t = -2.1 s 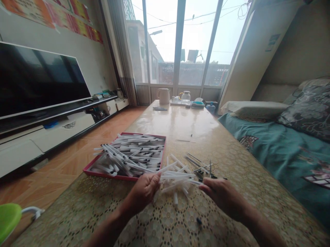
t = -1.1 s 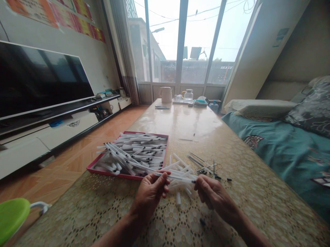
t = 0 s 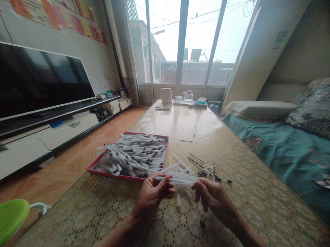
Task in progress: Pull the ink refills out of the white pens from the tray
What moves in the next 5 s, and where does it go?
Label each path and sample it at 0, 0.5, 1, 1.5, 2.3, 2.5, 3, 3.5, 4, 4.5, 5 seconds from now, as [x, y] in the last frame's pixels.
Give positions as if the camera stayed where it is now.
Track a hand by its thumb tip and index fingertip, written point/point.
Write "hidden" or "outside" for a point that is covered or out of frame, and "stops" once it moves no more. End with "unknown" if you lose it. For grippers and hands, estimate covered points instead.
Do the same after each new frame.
white pen barrel: [176, 180] [176, 181] [175, 180] [175, 180] [175, 179] [164, 170] [170, 169] stops
white pen barrel: hidden hidden hidden hidden hidden hidden hidden hidden [155, 153] [189, 190] [187, 200]
left hand: [169, 178]/[170, 178] [170, 178]/[170, 179] [169, 177]/[170, 177] [169, 178]/[170, 178] [167, 176]/[168, 176] [163, 173]/[162, 171] [172, 181]/[160, 163] [138, 169]/[143, 170] [149, 164]/[149, 164] [195, 203]/[192, 204] [182, 198]/[181, 200]
right hand: [196, 183]/[193, 194] [197, 183]/[196, 196] [195, 186]/[193, 188] [196, 184]/[194, 193] [198, 179]/[200, 184] [221, 167]/[223, 171] [209, 166]/[207, 160] [214, 168]/[213, 163] [208, 172]/[206, 167] [189, 193]/[189, 197] [194, 203]/[195, 219]

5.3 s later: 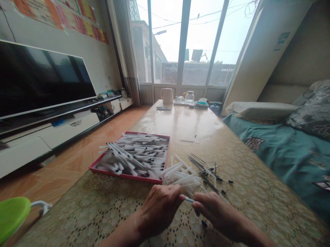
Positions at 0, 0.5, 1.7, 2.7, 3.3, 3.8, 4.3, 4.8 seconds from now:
white pen barrel: [189, 200] [186, 196] [188, 203] hidden [188, 197] [200, 176] [182, 192] [176, 187]
translucent pen cap: hidden hidden hidden hidden [177, 193] [173, 176] [176, 179] [176, 179]
pile of empty white pen barrels: [183, 178] [183, 178] [183, 180] [186, 164] stops
pile of ink refills: [205, 170] [205, 170] [205, 170] [207, 163] [209, 169] stops
left hand: [183, 197]/[179, 206] [183, 188]/[171, 202] [168, 204]/[171, 172] [181, 175]/[180, 155] [184, 197]/[182, 198] [171, 181]/[175, 172] [185, 190]/[184, 191] [172, 185]/[171, 185]
right hand: [194, 205]/[202, 219] [191, 202]/[198, 208] [194, 213]/[193, 198] [197, 170]/[193, 155] [192, 199]/[200, 215] [206, 181]/[204, 186] [186, 198]/[183, 201] [195, 188]/[198, 204]

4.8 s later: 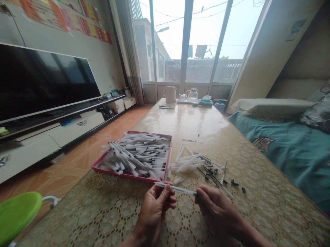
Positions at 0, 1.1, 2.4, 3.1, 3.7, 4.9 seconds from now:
white pen barrel: [176, 189] [176, 187] [177, 184] [174, 182] [174, 177] [179, 214]
thin ink refill: hidden hidden hidden [203, 172] [196, 174] hidden
left hand: [172, 186]/[171, 186] [171, 184]/[170, 185] [171, 183]/[170, 183] [176, 186]/[173, 179] [177, 185]/[158, 164] [149, 160]/[151, 161]
right hand: [197, 191]/[200, 207] [194, 193]/[195, 196] [196, 190]/[200, 194] [217, 169]/[219, 172] [212, 170]/[209, 165] [194, 211]/[190, 212]

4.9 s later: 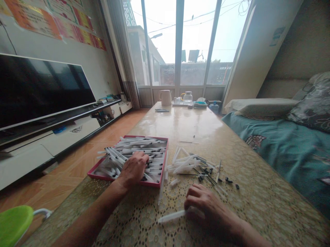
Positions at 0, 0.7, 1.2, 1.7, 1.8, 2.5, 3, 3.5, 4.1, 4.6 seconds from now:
white pen barrel: [176, 215] [188, 182] [194, 179] stops
white pen barrel: hidden hidden [181, 187] [197, 186] [192, 190] [188, 208] [197, 179] [182, 192] [178, 184] [177, 183]
translucent pen cap: hidden hidden hidden hidden [172, 193] [180, 205] [176, 188] [178, 189] stops
left hand: [146, 164]/[148, 165] [147, 160]/[151, 161] [174, 180]/[172, 179] [185, 200]/[185, 198] [180, 196]/[181, 196] [185, 210]/[180, 214] [177, 193]/[181, 185] [181, 189]/[183, 191] [171, 182]/[172, 183] [170, 181]/[170, 183]
right hand: [191, 211]/[187, 212] [201, 179]/[199, 176] [188, 201]/[187, 191] [199, 182]/[195, 183] [213, 170]/[209, 167] [189, 211]/[199, 220] [198, 182]/[200, 189] [188, 195]/[189, 204] [196, 187]/[200, 200] [197, 185]/[197, 199]

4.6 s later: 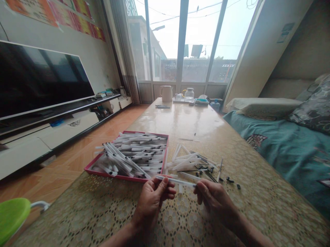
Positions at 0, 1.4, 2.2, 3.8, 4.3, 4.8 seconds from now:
white pen barrel: [177, 181] [177, 181] [177, 181] [174, 187] [174, 187] [206, 171]
white pen: hidden hidden hidden hidden [134, 165] [168, 170]
right hand: [198, 184]/[197, 198] [195, 187]/[194, 190] [194, 188]/[197, 188] [213, 169]/[214, 170] [197, 198]/[198, 193] [207, 178]/[211, 183]

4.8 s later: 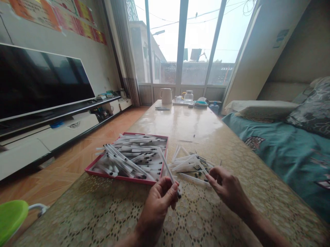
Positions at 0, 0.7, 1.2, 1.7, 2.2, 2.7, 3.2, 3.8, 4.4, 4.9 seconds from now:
white pen barrel: [205, 172] [213, 163] stops
white pen: [168, 170] [179, 189] [188, 187] [188, 200] [209, 172] [187, 188] [177, 184] stops
translucent pen cap: [160, 152] [167, 171] [178, 183] [178, 199] [167, 180] hidden hidden hidden hidden hidden
left hand: [180, 185]/[178, 188] [192, 199]/[192, 203] [176, 191]/[181, 178] [184, 200]/[181, 207] [170, 179]/[168, 196] [186, 195]/[185, 185] [172, 182]/[171, 183] stops
right hand: [206, 178]/[210, 184] [187, 198]/[185, 197] [199, 192]/[201, 203] [194, 206]/[204, 215] [211, 178]/[212, 185] [190, 195]/[190, 203] [199, 184]/[200, 200] [195, 186]/[197, 200] [195, 186]/[195, 196] [194, 190]/[194, 192]

